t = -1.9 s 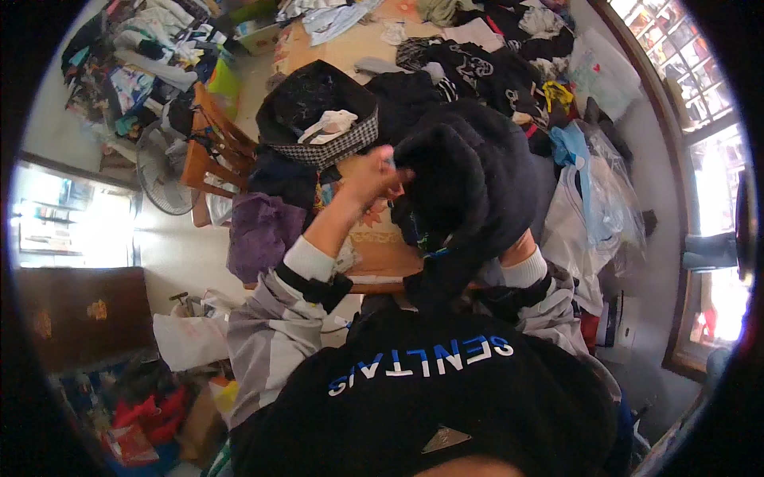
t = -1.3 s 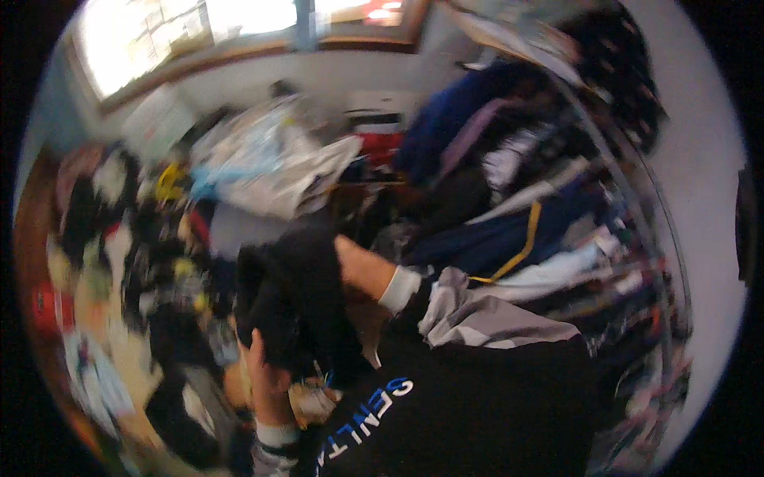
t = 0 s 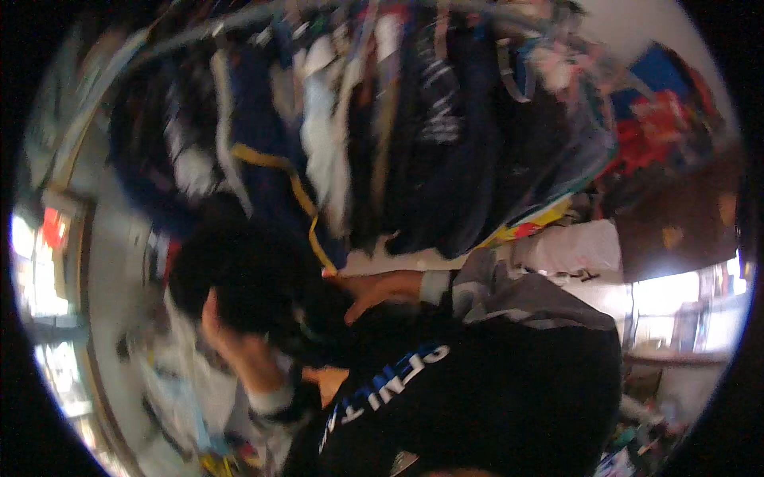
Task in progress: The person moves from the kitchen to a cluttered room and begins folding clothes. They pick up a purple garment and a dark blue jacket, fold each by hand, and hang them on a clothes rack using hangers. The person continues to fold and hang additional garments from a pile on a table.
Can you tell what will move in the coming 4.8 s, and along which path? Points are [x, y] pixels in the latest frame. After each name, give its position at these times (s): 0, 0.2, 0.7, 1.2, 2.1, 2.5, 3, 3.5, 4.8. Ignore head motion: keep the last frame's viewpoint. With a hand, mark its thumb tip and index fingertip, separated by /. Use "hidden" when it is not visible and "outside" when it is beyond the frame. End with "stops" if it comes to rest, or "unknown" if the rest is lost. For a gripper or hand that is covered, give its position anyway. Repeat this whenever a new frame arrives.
black hoodie with green lettering on a hanger: [269, 292] [259, 297] [297, 309] [329, 360] [344, 327] [362, 313] [312, 324] [287, 337] [210, 347]
left hand: [217, 296]/[216, 278] [192, 291]/[188, 275] [199, 330]/[181, 308] [261, 358]/[239, 344] [276, 331]/[268, 333] [278, 333]/[261, 328] [354, 299]/[323, 296] [250, 363]/[229, 345] [123, 387]/[103, 381]
right hand: [343, 322]/[320, 285] [352, 311]/[334, 290] [420, 292]/[394, 274] [457, 316]/[430, 305] [420, 293]/[425, 285] [451, 248]/[444, 244] [365, 316]/[344, 303] [349, 288]/[329, 282] [368, 201]/[354, 181]

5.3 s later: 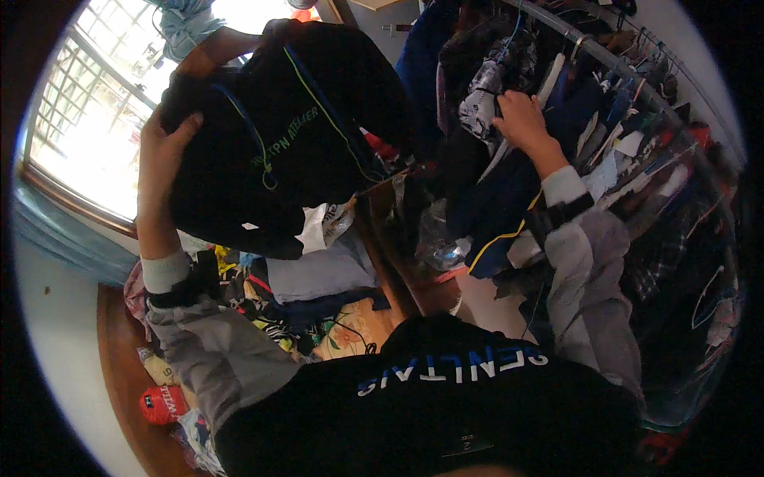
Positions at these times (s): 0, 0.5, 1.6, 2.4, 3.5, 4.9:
black hoodie with green lettering on a hanger: [281, 143] [390, 159] [517, 122] [490, 127] hidden hidden
small navy blue pants: [298, 312] [298, 312] [298, 312] [298, 312] [298, 312] [320, 410]
gray garment on a hanger: [540, 101] [552, 126] [563, 115] [539, 126] hidden hidden
navy jacket with yellow stripe: [501, 203] [519, 235] [520, 215] [530, 186] hidden hidden
left hand: [196, 116]/[191, 99] [337, 127]/[327, 98] [526, 70]/[518, 58] [437, 296]/[439, 293] [420, 395]/[418, 396] [348, 409]/[330, 403]
right hand: [502, 124]/[505, 105] [557, 156]/[557, 152] [548, 176]/[549, 173] [508, 229]/[508, 223] [357, 307]/[353, 303] [302, 394]/[308, 400]

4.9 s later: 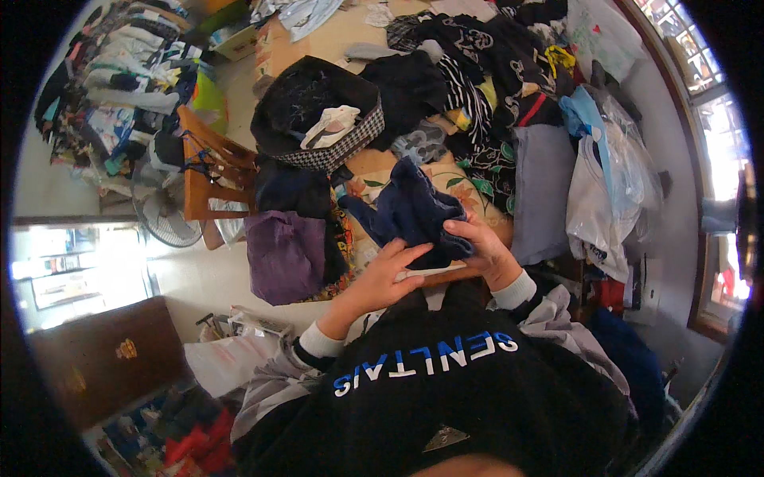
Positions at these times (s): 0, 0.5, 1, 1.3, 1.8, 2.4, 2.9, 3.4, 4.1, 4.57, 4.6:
small navy blue pants: [408, 215] [442, 218] [403, 100] [334, 45] [334, 47] [399, 51] [422, 151] [414, 161] [430, 197] [438, 250] [437, 251]
left hand: [419, 280]/[427, 252] [446, 207]/[447, 175] [295, 85]/[300, 67] unknown
right hand: [450, 220]/[432, 212] [508, 229]/[467, 218] [573, 78]/[559, 63] outside unknown

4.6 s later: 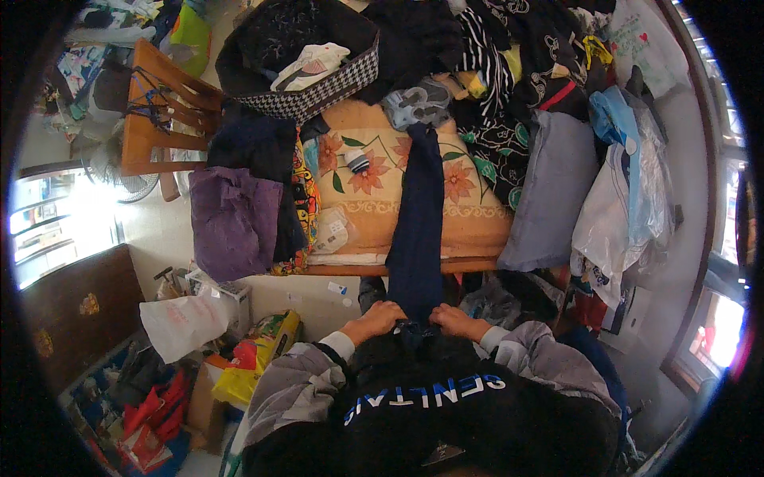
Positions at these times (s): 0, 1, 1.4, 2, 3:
small navy blue pants: [417, 233] [417, 206] [422, 205] [420, 204] [417, 241]
left hand: [394, 320]/[405, 320] [402, 265]/[384, 240] [409, 259]/[390, 236] [406, 249]/[403, 240] [417, 257]/[415, 250]
right hand: [444, 326]/[432, 322] [422, 184]/[433, 163] [446, 146]/[452, 143] [429, 156]/[433, 147] [420, 254]/[424, 247]

